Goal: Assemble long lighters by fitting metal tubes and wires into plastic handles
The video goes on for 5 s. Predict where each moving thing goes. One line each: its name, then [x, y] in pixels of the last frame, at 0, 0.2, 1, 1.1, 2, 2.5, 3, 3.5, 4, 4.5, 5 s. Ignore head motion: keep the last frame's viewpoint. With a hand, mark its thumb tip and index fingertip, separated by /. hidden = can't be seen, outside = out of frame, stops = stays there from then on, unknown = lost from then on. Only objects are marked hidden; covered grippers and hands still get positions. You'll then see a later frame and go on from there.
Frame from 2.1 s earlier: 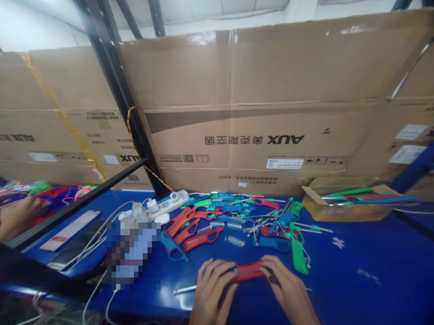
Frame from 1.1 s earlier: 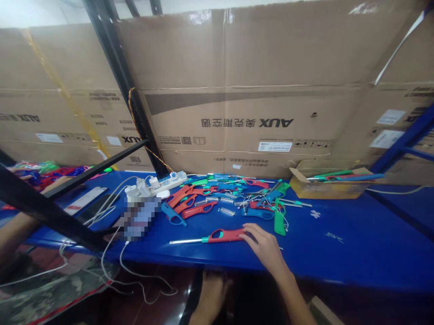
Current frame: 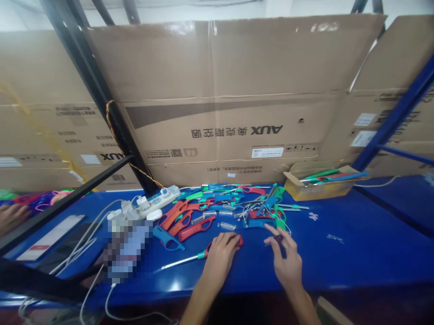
red long lighter with metal tube: [212, 248] [212, 246] [218, 236] stops
left hand: [238, 246]/[243, 239] [237, 244]/[240, 235] [243, 237]/[244, 224] [243, 237]/[245, 225] stops
right hand: [273, 240]/[275, 226] [253, 218]/[250, 206] [248, 207]/[247, 201] [246, 208]/[245, 201] [245, 209]/[243, 200] [245, 209]/[242, 201] [245, 209]/[242, 202] [245, 209]/[242, 202] [243, 212]/[237, 202] [244, 210]/[234, 200] [244, 208]/[236, 196]

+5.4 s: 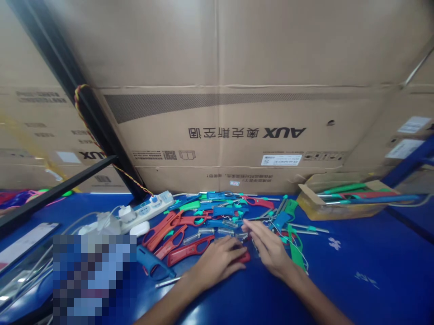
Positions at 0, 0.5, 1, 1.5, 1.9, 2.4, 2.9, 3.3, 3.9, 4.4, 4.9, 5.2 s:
right hand: [253, 236]/[243, 220] [256, 233]/[245, 223] [252, 236]/[245, 226] [249, 239]/[243, 232] [250, 241]/[243, 231] [254, 239]/[240, 229] [253, 237]/[243, 224] [253, 235]/[244, 219] [248, 239]/[241, 231] [253, 235]/[242, 220] [253, 233]/[243, 215] [250, 236]/[240, 221]

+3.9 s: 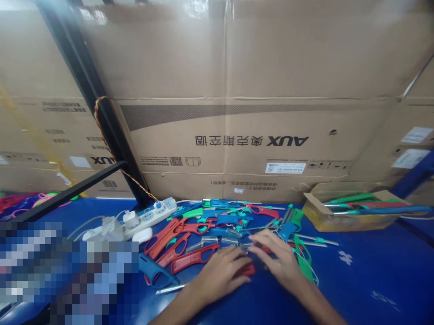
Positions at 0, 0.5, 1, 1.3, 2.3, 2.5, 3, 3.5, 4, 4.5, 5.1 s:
right hand: [254, 248]/[246, 239] [258, 244]/[247, 228] [259, 242]/[248, 222] [255, 245]/[245, 229] [257, 249]/[244, 242] [257, 247]/[245, 234] [254, 250]/[243, 241] [259, 247]/[246, 234] [258, 246]/[246, 228] [256, 247]/[244, 232] [258, 246]/[245, 236]

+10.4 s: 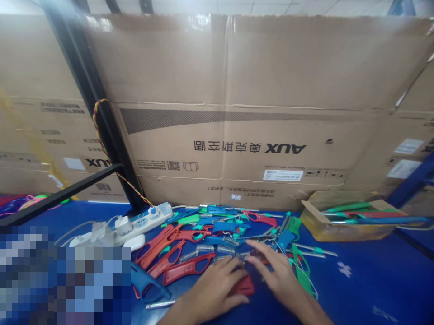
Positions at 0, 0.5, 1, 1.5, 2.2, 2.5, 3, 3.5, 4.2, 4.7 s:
left hand: [249, 310]/[252, 276] [248, 309]/[252, 274] [248, 308]/[252, 277] [246, 306]/[252, 275] [246, 308]/[252, 275] [244, 308]/[252, 274] [246, 308]/[252, 275] [245, 307]/[253, 274] [246, 305]/[252, 273] [249, 300]/[251, 276]
right hand: [252, 259]/[245, 243] [251, 262]/[243, 245] [255, 259]/[243, 243] [252, 263]/[247, 253] [251, 265]/[243, 254] [253, 264]/[241, 248] [252, 260]/[244, 249] [253, 263]/[243, 253] [256, 263]/[243, 256] [256, 260]/[249, 256]

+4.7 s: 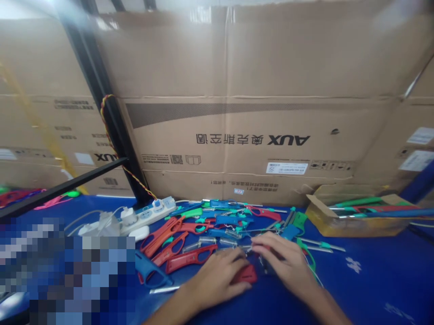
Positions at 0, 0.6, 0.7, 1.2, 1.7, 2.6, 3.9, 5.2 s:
red long lighter with metal tube: [217, 280] [214, 279] [215, 280] [214, 282] [215, 283] [220, 293] [240, 249] [387, 194]
left hand: [251, 292]/[253, 269] [252, 288]/[255, 264] [252, 288]/[254, 265] [251, 288]/[248, 267] [255, 292]/[251, 271] [224, 243]/[226, 249] [259, 319]/[245, 321] [257, 317]/[242, 316]
right hand: [258, 249]/[250, 246] [256, 252]/[249, 244] [254, 250]/[246, 245] [256, 255]/[253, 249] [254, 254]/[252, 246] [229, 307]/[225, 287] [244, 262]/[249, 253] [406, 188]/[394, 195]

